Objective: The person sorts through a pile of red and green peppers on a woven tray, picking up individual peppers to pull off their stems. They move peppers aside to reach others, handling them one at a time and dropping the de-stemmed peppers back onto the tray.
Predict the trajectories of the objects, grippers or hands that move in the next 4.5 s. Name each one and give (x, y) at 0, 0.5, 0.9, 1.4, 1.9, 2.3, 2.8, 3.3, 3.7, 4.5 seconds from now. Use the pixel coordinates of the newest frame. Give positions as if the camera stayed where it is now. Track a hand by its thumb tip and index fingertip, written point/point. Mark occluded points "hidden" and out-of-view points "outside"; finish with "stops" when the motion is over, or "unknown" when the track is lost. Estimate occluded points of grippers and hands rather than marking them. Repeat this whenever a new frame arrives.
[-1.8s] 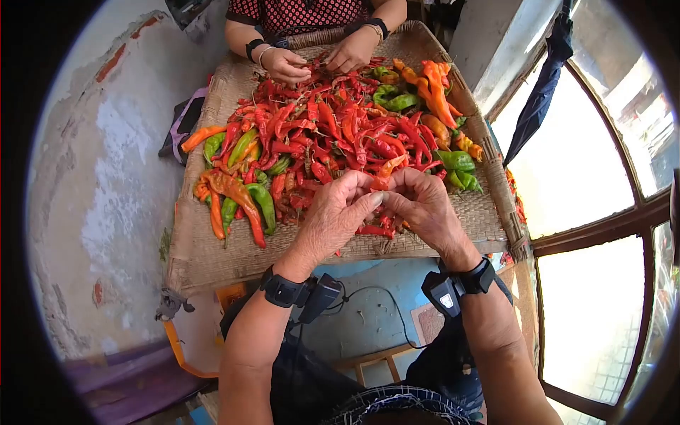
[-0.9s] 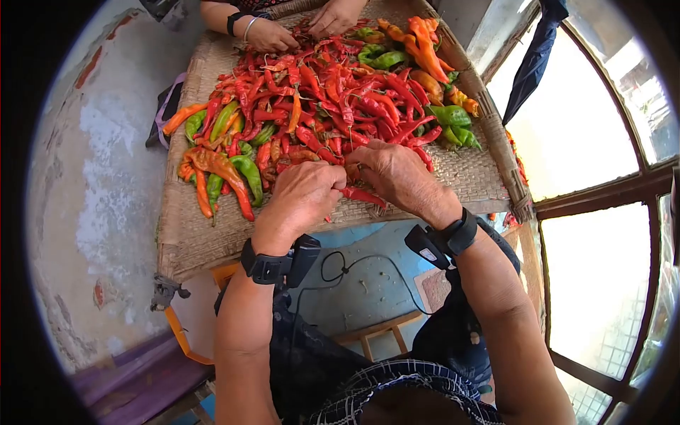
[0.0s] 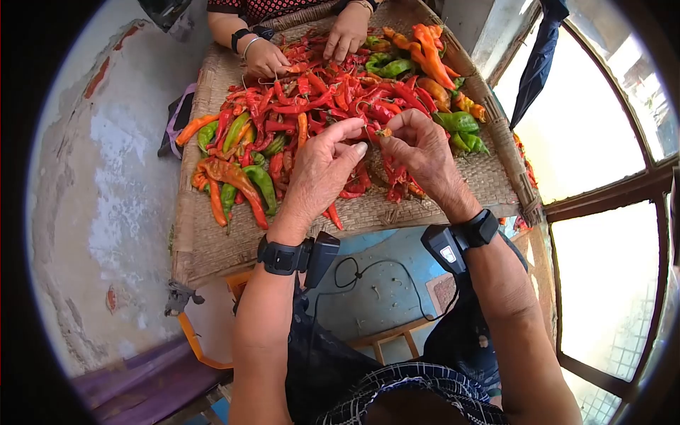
small shriveled yellow-brown pepper: (385, 133) (367, 154) (335, 131) (349, 127) hidden hidden hidden hidden hidden hidden
long tapered red pepper: hidden hidden (374, 219) (363, 199) (374, 156) (368, 146) hidden hidden hidden hidden
thin red pepper: hidden hidden hidden hidden hidden hidden hidden (372, 132) (346, 116) (324, 117)
left hand: (363, 146)/(359, 120) (378, 162)/(371, 140) (352, 141)/(351, 133) (357, 143)/(357, 136) (361, 126)/(348, 107) (358, 133)/(355, 129) (364, 168)/(367, 148) (361, 154)/(351, 159) (341, 140)/(331, 155) (330, 139)/(319, 153)
right hand: (383, 138)/(389, 133) (372, 159)/(381, 151) (432, 146)/(430, 133) (378, 213)/(381, 205) (386, 172)/(393, 173) (393, 155)/(401, 154) (393, 179)/(393, 167) (411, 120)/(420, 87) (373, 125)/(372, 94) (381, 176)/(367, 141)

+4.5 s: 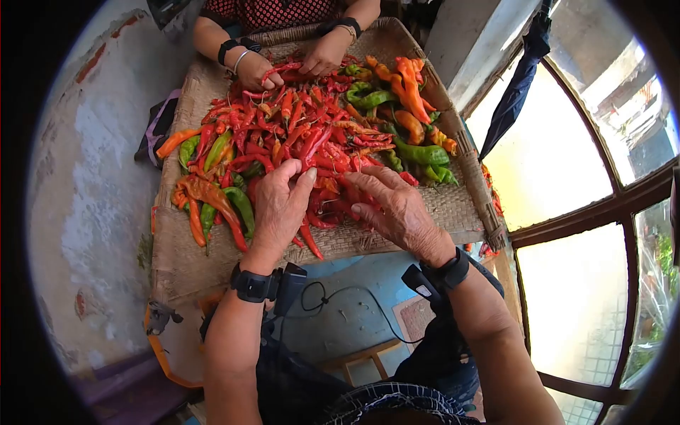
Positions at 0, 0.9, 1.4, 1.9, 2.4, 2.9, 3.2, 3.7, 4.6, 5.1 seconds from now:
curved red pepper: hidden (400, 136) (393, 156) hidden hidden hidden hidden hidden hidden hidden
left hand: (315, 170)/(303, 182) (332, 178)/(323, 185) (347, 166)/(342, 151) (278, 125)/(264, 112) (355, 188)/(352, 169) (286, 129)/(260, 108) (321, 194)/(326, 174) (311, 197)/(312, 167) (330, 181)/(331, 175) (313, 139)/(298, 130)
right hand: (360, 208)/(351, 175) (392, 155)/(391, 175) (380, 161)/(376, 172) (372, 177)/(376, 163) (361, 178)/(364, 168) (380, 180)/(385, 156) (361, 200)/(370, 189) (363, 189)/(367, 182) (410, 166)/(411, 164) (399, 176)/(406, 174)

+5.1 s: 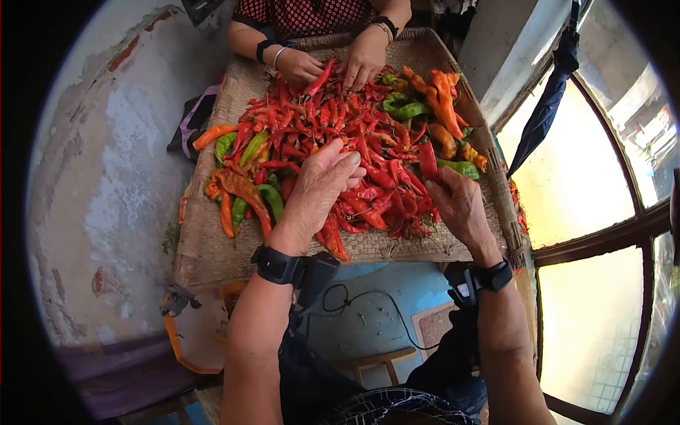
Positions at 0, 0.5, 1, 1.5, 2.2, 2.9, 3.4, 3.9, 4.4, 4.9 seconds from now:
broad dark red pepper: (427, 160) (392, 206) hidden hidden hidden hidden hidden hidden hidden hidden
wrinkled red pepper: hidden hidden (340, 148) (355, 159) (346, 144) hidden hidden hidden hidden hidden
long orange-red pepper: hidden hidden hidden hidden hidden hidden hidden (345, 121) (316, 111) (316, 111)
short red pepper: hidden hidden hidden hidden hidden hidden hidden hidden (396, 216) (409, 177)
left hand: (351, 144)/(335, 135) (392, 210)/(388, 210) (333, 182)/(326, 168) (348, 164)/(348, 164) (371, 187)/(364, 185) (339, 166)/(332, 159) (388, 208)/(396, 196) (318, 132)/(318, 119) (366, 204)/(365, 192) (395, 204)/(385, 187)
right hand: (430, 186)/(438, 185) (412, 208)/(411, 204) (411, 212)/(410, 202) (410, 212)/(409, 207) (413, 209)/(410, 206) (402, 217)/(398, 210) (422, 204)/(427, 202) (421, 209)/(426, 204) (410, 210)/(405, 199) (409, 200)/(417, 202)

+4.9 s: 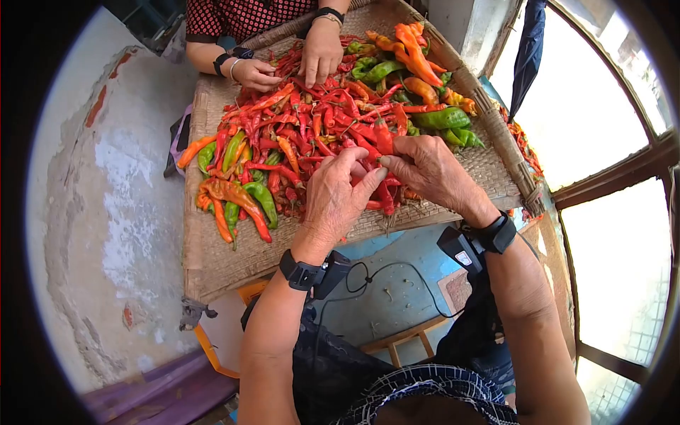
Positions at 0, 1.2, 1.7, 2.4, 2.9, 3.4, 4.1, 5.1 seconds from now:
plump curved orange-red pepper: (358, 187) (358, 187) (358, 187) (358, 187) (358, 187) (358, 187) (343, 144) (300, 93)
left hand: (375, 170)/(363, 155) (347, 134)/(345, 132) (364, 163)/(365, 143) (347, 151)/(350, 139) (344, 146)/(342, 140) (332, 148)/(332, 139) (307, 148)/(308, 134) (321, 152)/(317, 139)
right hand: (389, 163)/(400, 163) (409, 172)/(410, 162) (393, 143)/(394, 142) (396, 135)/(394, 118) (397, 141)/(397, 127) (382, 160)/(382, 154) (396, 153)/(392, 146) (380, 198)/(374, 191)

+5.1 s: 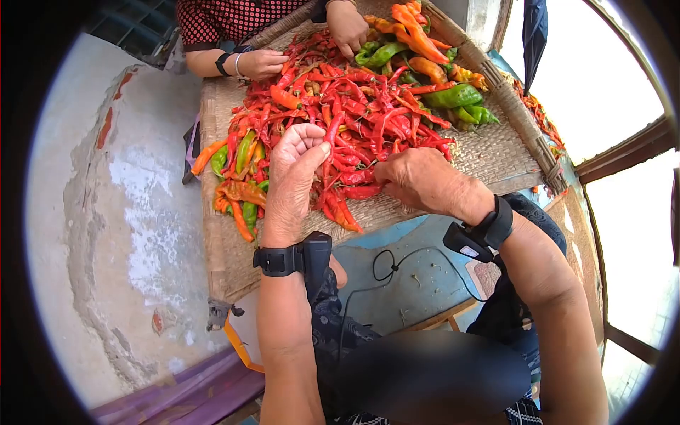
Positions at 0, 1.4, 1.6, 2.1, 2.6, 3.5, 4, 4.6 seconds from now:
left hand: (328, 144)/(323, 131) (382, 134)/(367, 128) (383, 134)/(368, 126) (289, 138)/(280, 134) (339, 119)/(321, 107) (358, 159)/(369, 147) (325, 125)/(322, 108) (341, 135)/(333, 123)
right hand: (396, 185)/(389, 178) (422, 104)/(416, 103) (427, 101)/(421, 103) (412, 115)/(412, 117) (408, 123)/(408, 124) (401, 105)/(402, 104) (361, 160)/(362, 147) (401, 110)/(400, 103)

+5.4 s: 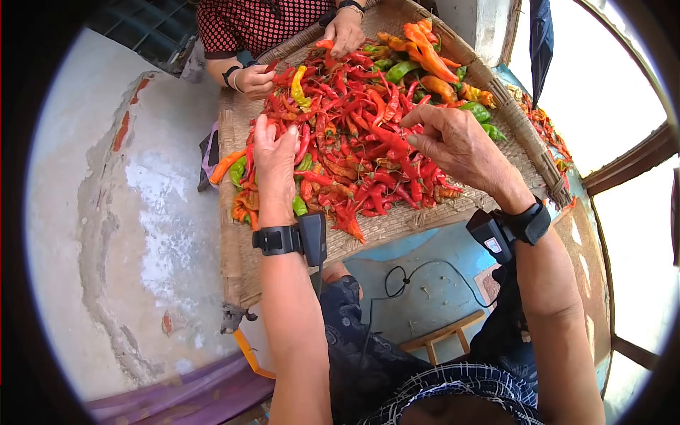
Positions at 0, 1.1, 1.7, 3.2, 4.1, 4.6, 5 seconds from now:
curved yellow pepper: (300, 87) (300, 87) (300, 87) (357, 153) hidden hidden hidden
dried tan pepper: hidden (371, 127) (359, 150) hidden (337, 129) hidden hidden
left hand: (289, 125)/(268, 114) (360, 159)/(364, 134) (335, 169)/(336, 153) (346, 157)/(339, 154) (340, 143)/(342, 147) (287, 128)/(285, 122) (330, 164)/(326, 160)
right hand: (413, 140)/(412, 130) (428, 155)/(423, 146) (422, 164)/(421, 154) (435, 156)/(433, 147) (430, 161)/(436, 157) (433, 163)/(436, 158) (437, 166)/(438, 158)

